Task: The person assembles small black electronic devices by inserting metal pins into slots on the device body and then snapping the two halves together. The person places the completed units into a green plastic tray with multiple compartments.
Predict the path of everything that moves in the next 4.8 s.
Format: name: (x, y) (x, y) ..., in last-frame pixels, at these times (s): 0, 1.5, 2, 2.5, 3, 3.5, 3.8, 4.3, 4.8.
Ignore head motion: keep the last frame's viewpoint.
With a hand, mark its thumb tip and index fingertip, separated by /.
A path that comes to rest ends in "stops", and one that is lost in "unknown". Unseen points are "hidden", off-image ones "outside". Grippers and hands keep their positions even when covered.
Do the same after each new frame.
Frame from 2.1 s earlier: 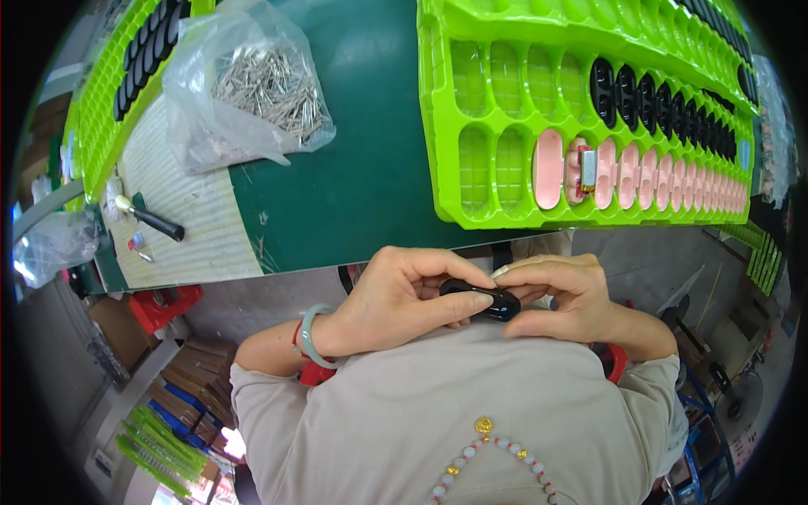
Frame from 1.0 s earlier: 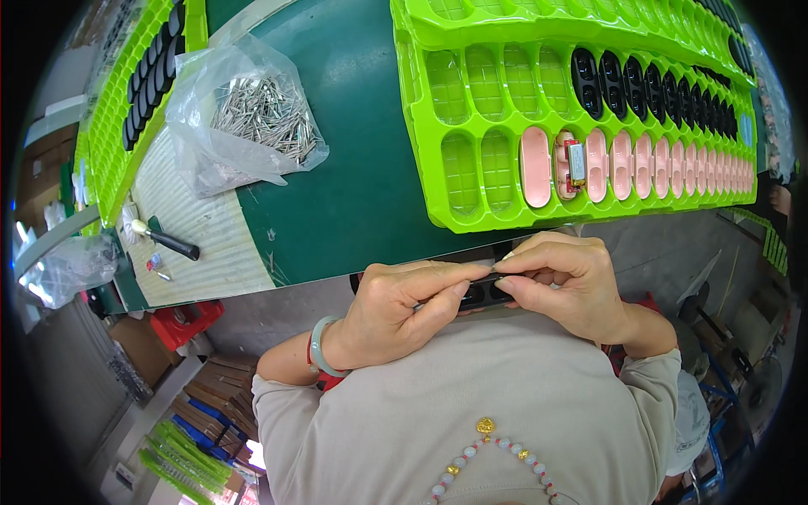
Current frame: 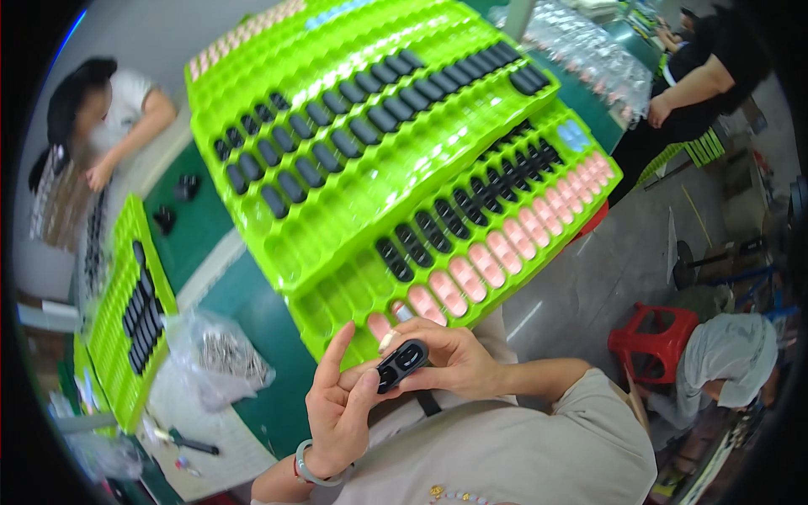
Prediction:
black earbud case insert: (400, 365) (343, 386) (315, 391) (318, 387) (321, 390) (320, 391) (326, 394) (323, 392) (215, 307)
black earbud case shell: hidden (306, 399) (295, 401) (305, 394) (306, 399) (307, 399) (307, 403) (305, 403) (214, 328)
left hand: (368, 373)/(351, 325) (337, 385)/(348, 356) (335, 395)/(341, 365) (350, 390)/(352, 366) (346, 389)/(354, 368) (346, 391)/(350, 369) (343, 393)/(355, 372) (336, 390)/(347, 367) (263, 346)/(259, 312)
right hand: (403, 384)/(385, 348) (388, 378)/(366, 353) (360, 392)/(353, 367) (368, 394)/(368, 367) (369, 392)/(369, 368) (368, 394)/(374, 369) (375, 391)/(372, 371) (375, 380)/(356, 360) (269, 309)/(265, 295)

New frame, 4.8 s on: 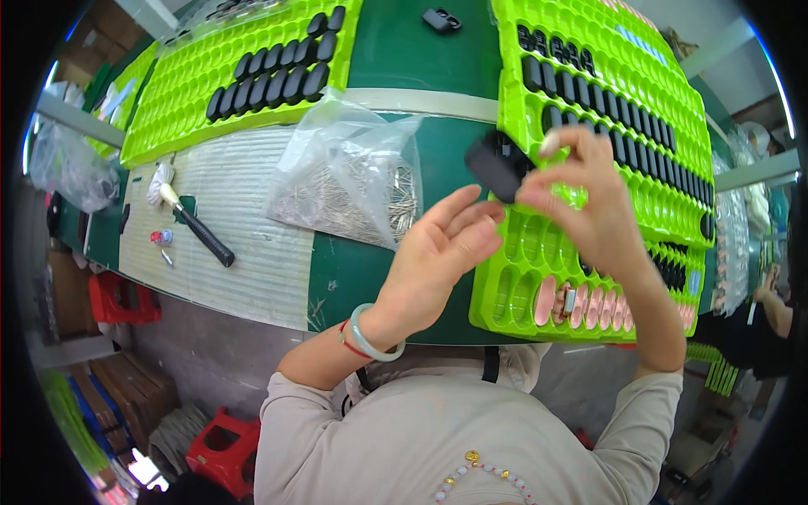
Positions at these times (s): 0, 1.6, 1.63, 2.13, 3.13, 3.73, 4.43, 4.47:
black earbud case insert: (514, 155) hidden hidden (467, 26) stops
black earbud case shell: (491, 169) hidden hidden (453, 25) stops
black earbud case shell: (706, 227) (706, 227) (706, 227) (706, 227) (709, 231) (719, 241) (501, 304) (495, 305)
left hand: (485, 224)/(482, 188) (384, 201)/(379, 191) (383, 198)/(381, 185) (562, 314)/(598, 262) (697, 216)/(708, 221) (707, 239)/(717, 237) (496, 312)/(500, 267) (490, 308)/(495, 267)
right hand: (528, 203)/(534, 189) (492, 56)/(487, 42) (508, 76)/(504, 60) (569, 331)/(578, 316) (652, 339)/(658, 336) (658, 358)/(659, 357) (537, 331)/(548, 326) (536, 325)/(547, 320)

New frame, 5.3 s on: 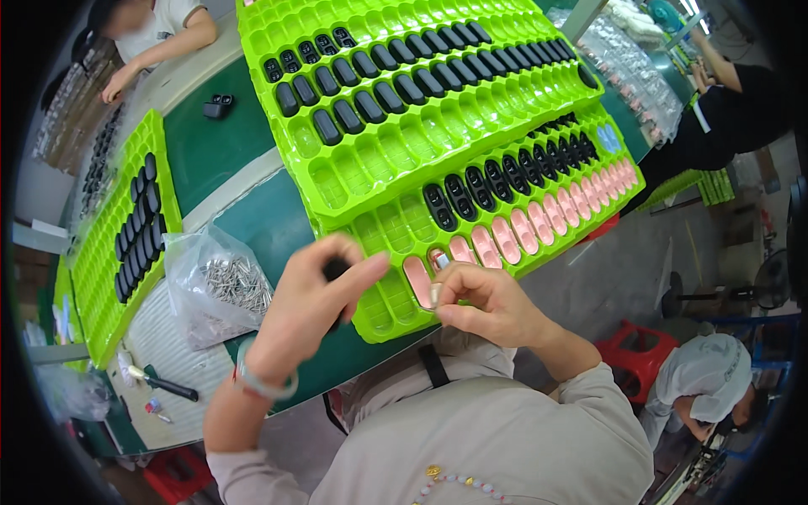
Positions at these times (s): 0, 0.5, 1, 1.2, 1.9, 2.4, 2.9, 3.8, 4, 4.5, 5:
black earbud case shell: (337, 274) (365, 281) (398, 288) (324, 355) (296, 367) (303, 362) (304, 363) (316, 383) (316, 382) (335, 389) (332, 389)
black earbud case insert: (439, 207) (444, 213) (434, 301) (401, 339) (374, 374) (376, 372) (376, 374) (387, 400) (391, 397) (403, 406) (408, 407)
small metal pin: hidden hidden hidden hidden (399, 360) (400, 362) (398, 361) (408, 391) (400, 387) (412, 397) hidden
left hand: (369, 262)/(365, 258) (431, 210)/(445, 204) (411, 305)/(418, 281) (398, 369)/(383, 323) (369, 388)/(362, 345) (369, 384)/(365, 342) (367, 385)/(365, 343) (390, 416)/(382, 365) (393, 415)/(386, 365) (398, 421)/(395, 392) (403, 422)/(401, 385)
right hand: (443, 314)/(445, 309) (495, 308)/(496, 304) (462, 335)/(462, 322) (441, 357)/(437, 348) (403, 357)/(406, 359) (405, 358)/(408, 359) (402, 358)/(408, 358) (422, 388)/(418, 383) (415, 387)/(407, 377) (425, 396)/(418, 391) (430, 395)/(421, 392)

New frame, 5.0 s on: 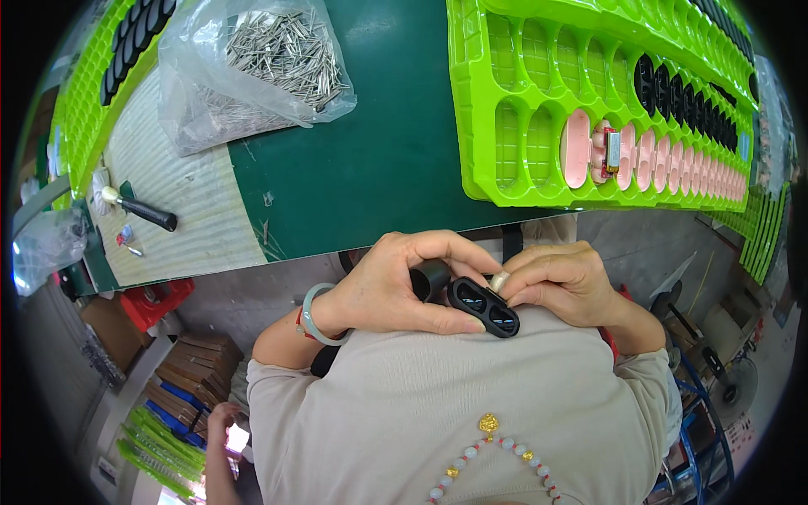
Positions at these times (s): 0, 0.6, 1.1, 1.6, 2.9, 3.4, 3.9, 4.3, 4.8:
black earbud case shell: (428, 279) (437, 203) (425, 174) (436, 226) (458, 200) (462, 200) (457, 201) (449, 202) (449, 198)
black earbud case insert: (484, 307) (486, 99) (527, 113) (565, 124) (496, 198) stops
left hand: (470, 326)/(488, 273) (466, 117)/(443, 51) (532, 174)/(467, 66) (437, 145)/(456, 99) (472, 228)/(468, 156) (472, 230)/(476, 165) (464, 221)/(468, 160) (446, 212)/(465, 165) (449, 206)/(465, 162)
right hand: (513, 299)/(505, 291) (450, 252)/(485, 152) (574, 158)/(544, 75) (588, 147)/(551, 89) (502, 216)/(495, 175) (506, 208)/(492, 167) (500, 212)/(495, 181) (506, 202)/(487, 180) (512, 197)/(489, 174)

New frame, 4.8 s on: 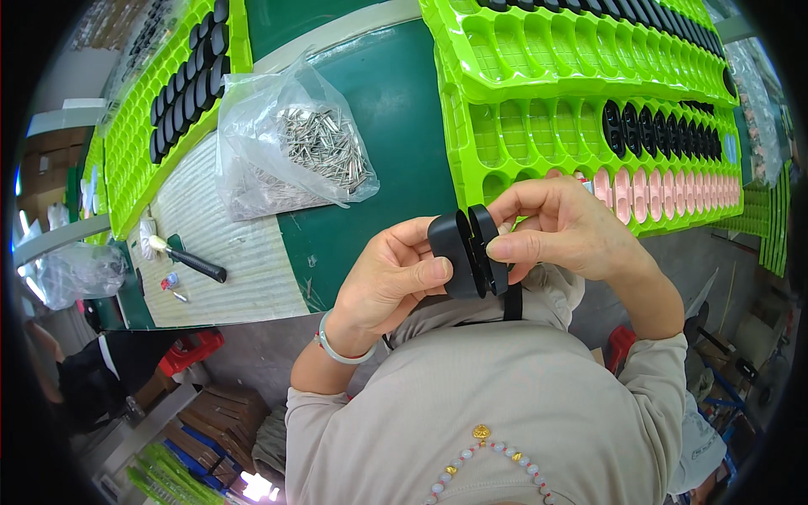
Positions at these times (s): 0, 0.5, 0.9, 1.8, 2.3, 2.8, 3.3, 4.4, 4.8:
black earbud case shell: (452, 255) (452, 256) (447, 257) (443, 260) (441, 262) (447, 271) (443, 271) (371, 36) outside
black earbud case insert: (487, 250) (484, 251) (478, 250) (474, 256) (478, 256) (479, 265) (481, 264) (393, 7) outside
left hand: (452, 260)/(465, 226) (451, 261)/(463, 222) (448, 261)/(457, 225) (443, 272)/(451, 229) (436, 266)/(457, 231) (445, 289)/(449, 237) (441, 290)/(450, 234) (443, 227)/(427, 161) (338, 159)/(330, 149)
right hand: (495, 249)/(481, 234) (488, 246)/(482, 236) (481, 243)/(477, 237) (474, 251)/(472, 242) (484, 245)/(466, 244) (483, 275)/(480, 249) (485, 268)/(474, 244) (416, 53)/(430, 25) outside

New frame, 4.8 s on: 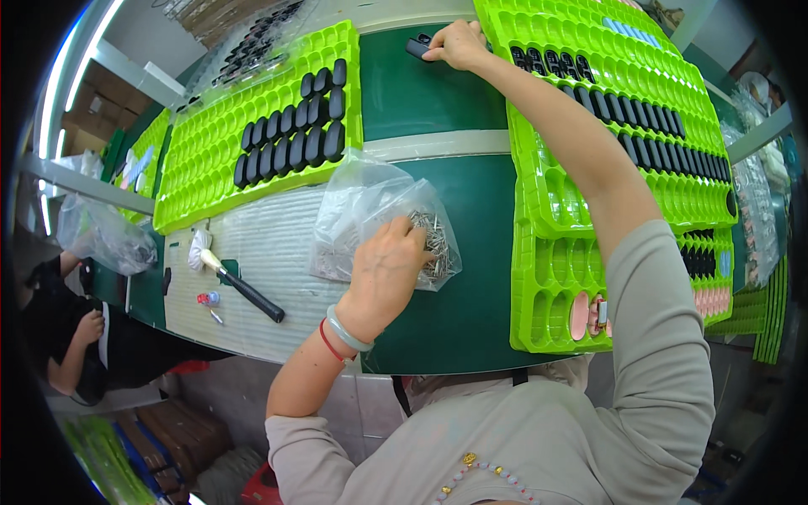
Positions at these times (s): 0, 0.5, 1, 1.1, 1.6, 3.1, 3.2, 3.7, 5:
black earbud case insert: (427, 42) (424, 50) (432, 57) (432, 57) (432, 57) hidden hidden hidden hidden
black earbud case insert: (627, 259) (627, 259) (627, 259) (627, 259) (627, 259) (520, 399) (519, 399) (527, 394) (523, 417)
small metal pin: hidden hidden hidden hidden (640, 335) (535, 389) (535, 389) (536, 389) (538, 412)
left hand: (421, 255)/(419, 246) (424, 250)/(420, 243) (460, 274)/(462, 268) (504, 294)/(512, 288) (625, 335)/(640, 329) (512, 385)/(526, 390) (513, 385)/(526, 389) (517, 389)/(529, 381) (516, 417)/(527, 408)
right hand: (424, 62)/(430, 54) (423, 64)/(429, 54) (489, 287)/(490, 273) (531, 310)/(536, 295) (638, 343)/(650, 336) (547, 390)/(550, 387) (546, 390)/(550, 386) (549, 392)/(555, 383) (550, 417)/(541, 408)

